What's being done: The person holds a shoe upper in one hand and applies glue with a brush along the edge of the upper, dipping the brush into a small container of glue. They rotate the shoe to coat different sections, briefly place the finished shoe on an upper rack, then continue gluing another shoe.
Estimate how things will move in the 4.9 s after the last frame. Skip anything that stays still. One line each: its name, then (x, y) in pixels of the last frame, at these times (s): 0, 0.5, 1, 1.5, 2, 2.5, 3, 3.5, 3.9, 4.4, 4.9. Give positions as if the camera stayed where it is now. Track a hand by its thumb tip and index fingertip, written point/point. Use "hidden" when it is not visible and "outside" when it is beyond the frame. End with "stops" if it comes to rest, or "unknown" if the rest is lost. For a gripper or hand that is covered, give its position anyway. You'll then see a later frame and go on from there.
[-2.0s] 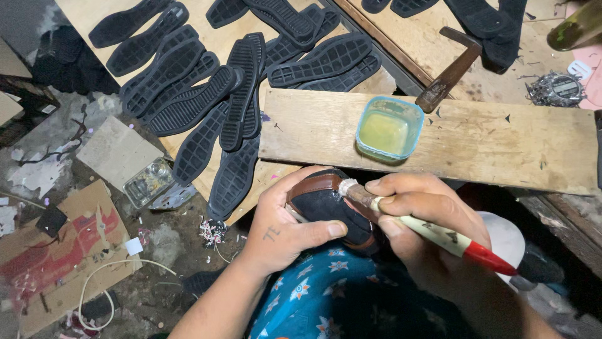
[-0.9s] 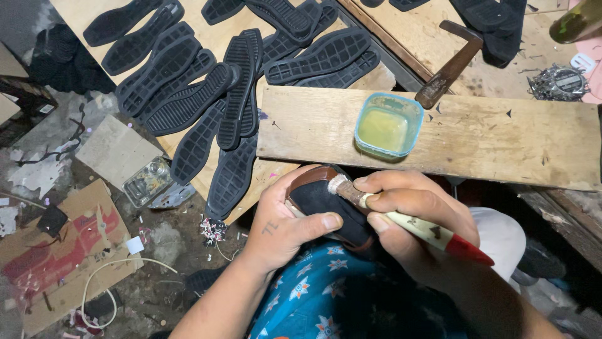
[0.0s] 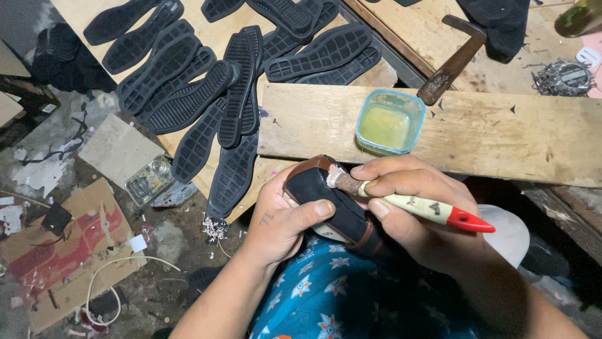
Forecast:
glue brush with cream and red handle: (410, 203) (489, 165) (449, 167) (413, 190) (413, 198) (397, 206) (383, 211) (394, 204) (378, 212) (371, 225) (372, 226)
black shoe upper with brown strap and pink bottom: (331, 202) (346, 206) (286, 194) (300, 200) stops
left hand: (331, 207)/(335, 171) (283, 162)/(301, 143) (284, 151)/(307, 163) (279, 203)/(293, 142) (288, 215)/(283, 145) (290, 211)/(282, 147) (292, 209)/(281, 148) (293, 208)/(282, 150) (294, 205)/(282, 151) stops
right hand: (380, 207)/(376, 189) (445, 177)/(444, 158) (415, 173)/(418, 147) (378, 185)/(392, 163) (379, 193)/(394, 169) (366, 199)/(383, 179) (354, 204)/(370, 183) (369, 194)/(382, 175) (353, 206)/(365, 186) (352, 223)/(352, 204) (346, 222)/(354, 201)

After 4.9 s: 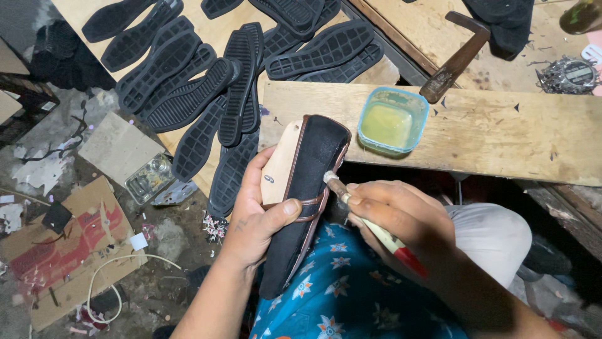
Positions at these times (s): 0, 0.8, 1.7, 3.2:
glue brush with cream and red handle: (374, 226) (415, 188) (391, 201) (448, 130)
black shoe upper with brown strap and pink bottom: (301, 200) (300, 204) (321, 166) (302, 174)
left hand: (298, 202)/(283, 148) (288, 194)/(293, 147) (302, 132)/(348, 91) (277, 145)/(336, 171)
right hand: (349, 222)/(357, 201) (386, 191)/(387, 175) (365, 215)/(361, 194) (443, 137)/(455, 123)

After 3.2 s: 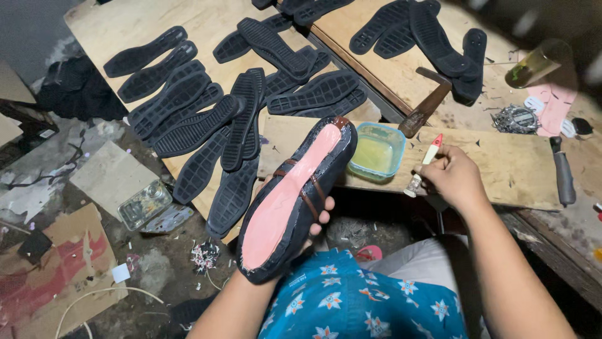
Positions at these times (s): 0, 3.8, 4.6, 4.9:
glue brush with cream and red handle: (425, 165) (425, 164) (410, 167) (443, 141)
black shoe upper with brown strap and pink bottom: hidden hidden (289, 235) (275, 228)
left hand: (274, 172)/(328, 194) (443, 170)/(449, 183) (260, 231)/(307, 222) (241, 215)/(291, 209)

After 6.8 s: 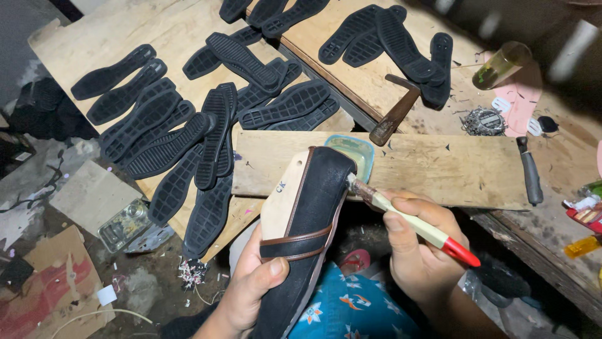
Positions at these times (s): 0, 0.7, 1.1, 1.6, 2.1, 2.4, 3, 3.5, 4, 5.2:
glue brush with cream and red handle: (412, 221) (393, 233) (386, 241) (391, 238) (383, 241) (381, 246) (365, 267) (378, 247) (369, 259) (383, 209)
black shoe upper with brown strap and pink bottom: (301, 240) (297, 242) (296, 242) (295, 242) (294, 243) (292, 242) (292, 237) (294, 238) (294, 235) (287, 227)
left hand: (280, 260)/(299, 214) (279, 256)/(297, 213) (277, 252)/(298, 215) (271, 252)/(297, 216) (274, 251)/(296, 213) (272, 249)/(295, 213) (272, 242)/(297, 213) (274, 242)/(301, 215) (274, 235)/(300, 209) (270, 230)/(288, 201)
right hand: (391, 217)/(401, 202) (371, 232)/(381, 217) (365, 240)/(376, 223) (362, 239)/(372, 224) (357, 239)/(367, 224) (356, 246)/(364, 229) (342, 260)/(354, 242) (353, 243)/(362, 228) (344, 257)/(354, 238) (363, 216)/(363, 205)

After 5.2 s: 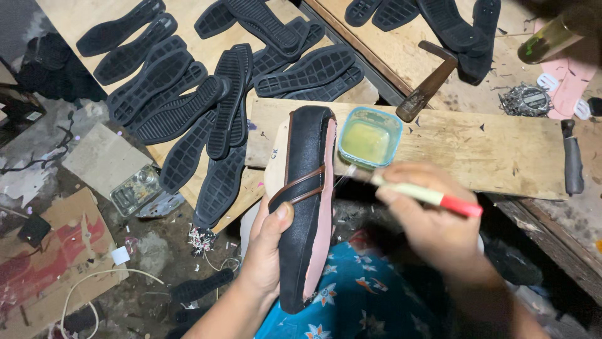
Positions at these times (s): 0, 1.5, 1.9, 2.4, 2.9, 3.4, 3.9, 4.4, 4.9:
glue brush with cream and red handle: (412, 191) (412, 220) (410, 225) (404, 267) (406, 229) (402, 239) (392, 257) (414, 148) (424, 135)
black shoe upper with brown strap and pink bottom: (303, 203) (320, 199) (316, 191) (311, 186) (317, 187) (311, 185) (302, 182) (299, 187) (290, 184)
left hand: (286, 205)/(304, 176) (301, 205)/(324, 172) (305, 211)/(307, 163) (301, 204)/(304, 160) (306, 206)/(309, 162) (303, 199)/(304, 156) (298, 190)/(299, 163) (292, 196)/(291, 163) (266, 186)/(296, 167)
right hand: (385, 196)/(385, 185) (379, 216)/(391, 202) (377, 223)/(387, 206) (370, 257)/(381, 236) (374, 227)/(386, 206) (371, 238)/(383, 219) (362, 259)/(375, 234) (401, 156)/(401, 149) (409, 140)/(411, 134)

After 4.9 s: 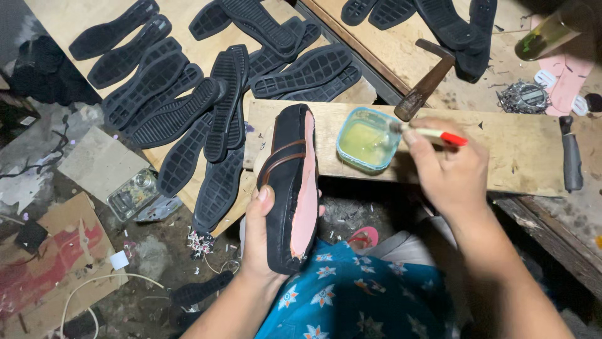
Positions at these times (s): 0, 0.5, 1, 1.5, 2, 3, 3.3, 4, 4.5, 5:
glue brush with cream and red handle: (423, 135) (412, 217) (420, 203) (414, 219) (408, 229) (403, 219) (400, 231) (396, 250) (402, 278) (395, 259)
black shoe upper with brown strap and pink bottom: (290, 186) (314, 177) (318, 181) (311, 179) (304, 179) (307, 184) (304, 183) (297, 184) stops
left hand: (265, 189)/(295, 169) (304, 199)/(310, 157) (316, 206)/(307, 156) (310, 201)/(301, 159) (303, 194)/(297, 159) (305, 190)/(302, 166) (301, 186)/(296, 164) (295, 181)/(295, 163) (288, 174)/(294, 162) (290, 174)/(296, 163)
right hand: (408, 139)/(410, 133) (390, 211)/(396, 200) (397, 206)/(402, 191) (392, 220)/(397, 202) (383, 230)/(392, 215) (378, 221)/(389, 202) (375, 235)/(385, 213) (372, 256)/(381, 232) (373, 279)/(383, 255) (371, 260)/(376, 242)

